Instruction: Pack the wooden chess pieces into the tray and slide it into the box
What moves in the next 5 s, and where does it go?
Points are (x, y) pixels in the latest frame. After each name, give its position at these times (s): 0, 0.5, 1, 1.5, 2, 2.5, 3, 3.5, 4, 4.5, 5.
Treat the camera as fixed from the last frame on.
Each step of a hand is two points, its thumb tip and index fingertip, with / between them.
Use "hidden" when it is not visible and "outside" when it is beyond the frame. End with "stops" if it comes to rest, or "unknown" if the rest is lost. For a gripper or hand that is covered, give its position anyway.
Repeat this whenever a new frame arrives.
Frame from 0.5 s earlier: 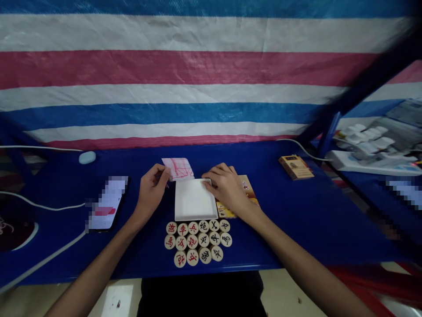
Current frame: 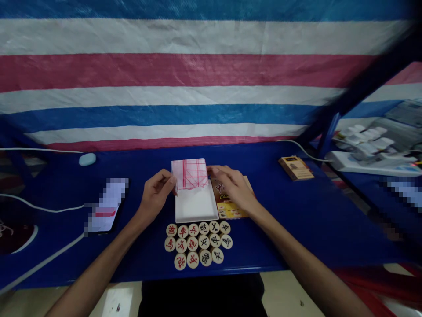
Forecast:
folded white chessboard sheet with red grid lines: (190, 173) (195, 190) (195, 195) (195, 194) (195, 189) (196, 187) (197, 189) (195, 195) (196, 189) (196, 200) (196, 200)
left hand: (176, 178)/(175, 187) (187, 191)/(189, 189) (184, 190)/(179, 199) (183, 189)/(177, 200) (176, 184)/(182, 191) (179, 187)/(177, 216) (187, 196)/(178, 202) (185, 193)/(179, 199) (173, 184)/(185, 192) (171, 182)/(173, 177) (178, 188)/(179, 179)
right hand: (216, 171)/(204, 171) (206, 193)/(208, 192) (209, 194)/(213, 201) (210, 192)/(211, 198) (213, 189)/(210, 194) (216, 201)/(210, 201) (209, 190)/(215, 181) (206, 197)/(209, 194) (212, 192)/(205, 194) (210, 191)/(203, 189) (208, 193)/(201, 177)

